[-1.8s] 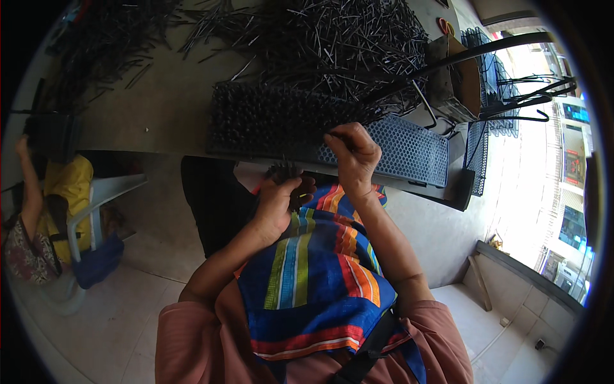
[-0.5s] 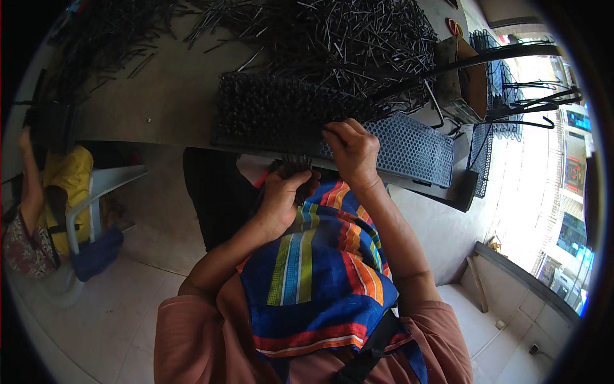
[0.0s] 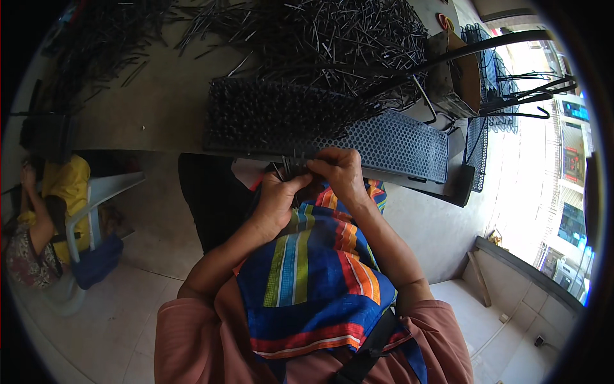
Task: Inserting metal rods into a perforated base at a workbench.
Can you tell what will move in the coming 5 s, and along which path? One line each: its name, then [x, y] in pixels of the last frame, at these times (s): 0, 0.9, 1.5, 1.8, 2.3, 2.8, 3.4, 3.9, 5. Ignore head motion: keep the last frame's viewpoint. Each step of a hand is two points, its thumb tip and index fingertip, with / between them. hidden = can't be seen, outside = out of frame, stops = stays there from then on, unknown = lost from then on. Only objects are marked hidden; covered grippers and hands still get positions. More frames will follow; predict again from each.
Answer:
bundle of thin black metal rods: [290, 171] [292, 172] [297, 172] [301, 176] [302, 174] [302, 173] [304, 173] [307, 173] [302, 174]
right hand: [310, 165]/[313, 163] [342, 136]/[346, 132] [329, 142]/[331, 135] [323, 166]/[324, 165] [322, 164]/[323, 166] [364, 138]/[366, 135] [362, 139]/[363, 135] [363, 141]/[362, 135] [339, 144]/[342, 139]

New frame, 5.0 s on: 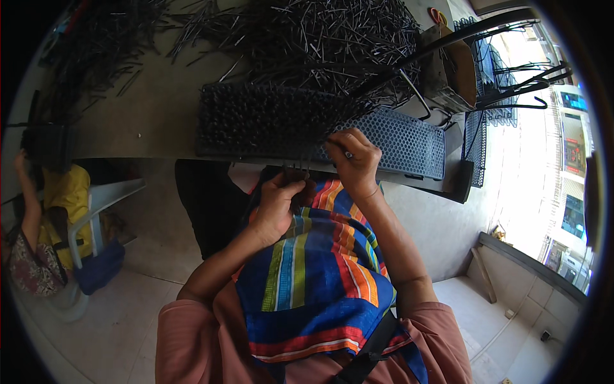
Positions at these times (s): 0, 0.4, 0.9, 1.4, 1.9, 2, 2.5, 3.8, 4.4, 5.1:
bundle of thin black metal rods: [296, 176] [296, 176] [294, 175] [291, 173] [295, 180] [285, 178] [255, 174] [267, 172] [261, 172] [259, 173]
left hand: [303, 182]/[306, 174] [302, 183]/[305, 175] [300, 183]/[304, 175] [298, 180]/[301, 174] [300, 189]/[306, 179] [295, 187]/[301, 178] [261, 182]/[267, 173] [275, 181]/[286, 177] [266, 178]/[276, 180] [265, 178]/[275, 177]
right hand: [331, 144]/[333, 139] [336, 143]/[337, 138] [334, 146]/[338, 138] [329, 143]/[330, 138] [305, 172]/[305, 170] [299, 169]/[300, 170] [280, 140]/[278, 133] [287, 159]/[288, 160] [296, 139]/[296, 133] [282, 135]/[280, 128]

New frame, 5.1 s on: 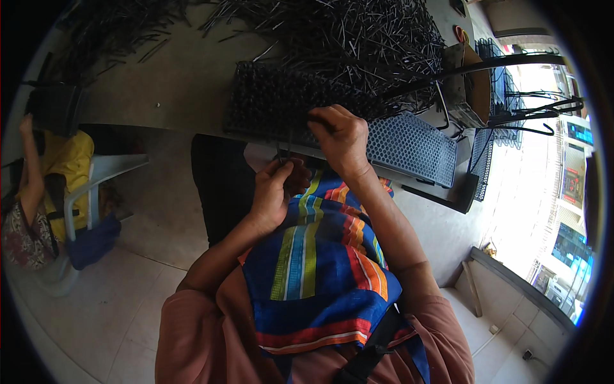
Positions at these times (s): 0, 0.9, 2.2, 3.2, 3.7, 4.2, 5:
bundle of thin black metal rods: [284, 157] [316, 166] hidden hidden hidden hidden hidden
bundle of thin black metal rods: hidden hidden hidden hidden hidden [265, 32] outside
left hand: [290, 163]/[300, 164] [320, 172]/[331, 175] [285, 155]/[291, 157] [256, 41]/outside [264, 45]/[273, 17] [258, 50]/[263, 29] outside
right hand: [316, 123]/[316, 115] [324, 148]/[323, 148] [329, 135]/[330, 128] [351, 164]/[356, 161] [350, 165]/[354, 157] [345, 163]/[348, 158] [413, 140]/[418, 136]

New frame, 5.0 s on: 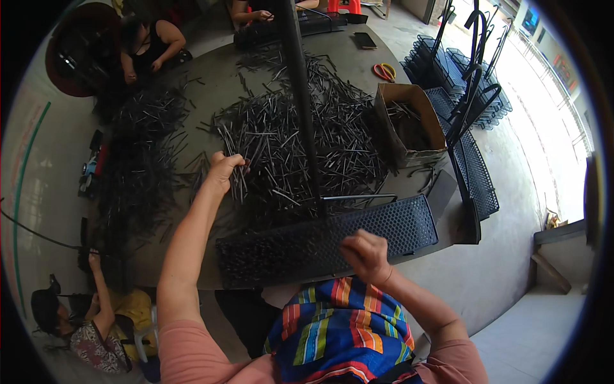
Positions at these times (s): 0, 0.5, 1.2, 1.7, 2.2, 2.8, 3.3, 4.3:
bundle of thin black metal rods: [235, 168] [294, 140] [290, 151] [272, 183] [189, 227] [239, 280] [291, 297] [287, 295]
left hand: [243, 160]/[242, 157] [310, 127]/[305, 124] [298, 132]/[298, 136] [272, 199]/[269, 193] [198, 225]/[194, 223] [241, 273]/[239, 264] [303, 304]/[304, 296] [302, 299]/[301, 296]
right hand: [345, 248]/[345, 244] [318, 124]/[304, 137] [307, 124]/[295, 136] [324, 138]/[324, 134] [352, 263]/[351, 255] [274, 274]/[265, 274] [307, 291]/[308, 286] [298, 275]/[297, 268]

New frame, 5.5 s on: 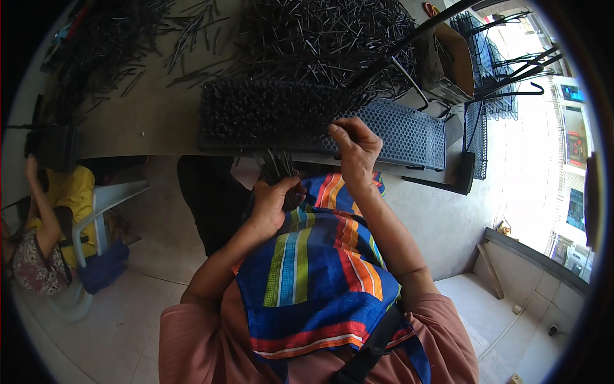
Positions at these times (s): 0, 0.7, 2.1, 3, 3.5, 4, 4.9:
left hand: [296, 178]/[295, 173] [298, 176]/[298, 172] [297, 175]/[297, 172] [310, 179]/[312, 169] [301, 175]/[301, 173] stops
right hand: [328, 129]/[330, 128] [314, 136]/[316, 131] [314, 131]/[317, 128] [312, 166]/[315, 163] [340, 134]/[343, 131] [344, 135]/[347, 131] [330, 136]/[333, 130]

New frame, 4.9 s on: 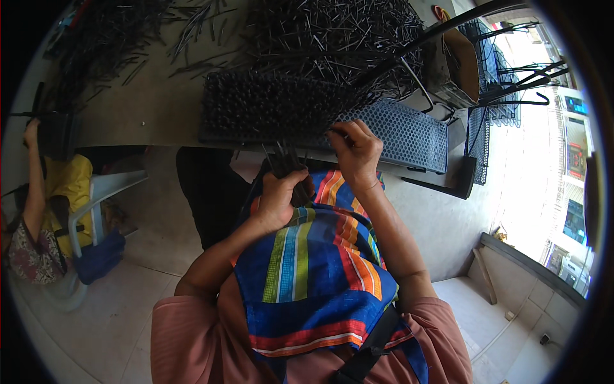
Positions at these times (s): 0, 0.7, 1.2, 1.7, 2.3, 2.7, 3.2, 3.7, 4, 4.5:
bundle of thin black metal rods: [287, 165] [286, 166] [268, 168] [270, 170] [257, 168] stops
left hand: [304, 170]/[305, 172] [304, 173]/[308, 168] [285, 177]/[285, 167] [290, 181]/[290, 172] [276, 175]/[277, 169] stops
right hand: [334, 134]/[337, 128] [325, 154]/[329, 143] [302, 156]/[298, 149] [293, 159]/[293, 157] [290, 124]/[291, 119] [277, 132]/[278, 126] [273, 130]/[272, 124] [274, 132]/[270, 125] [272, 132]/[267, 126] [282, 133]/[285, 127]

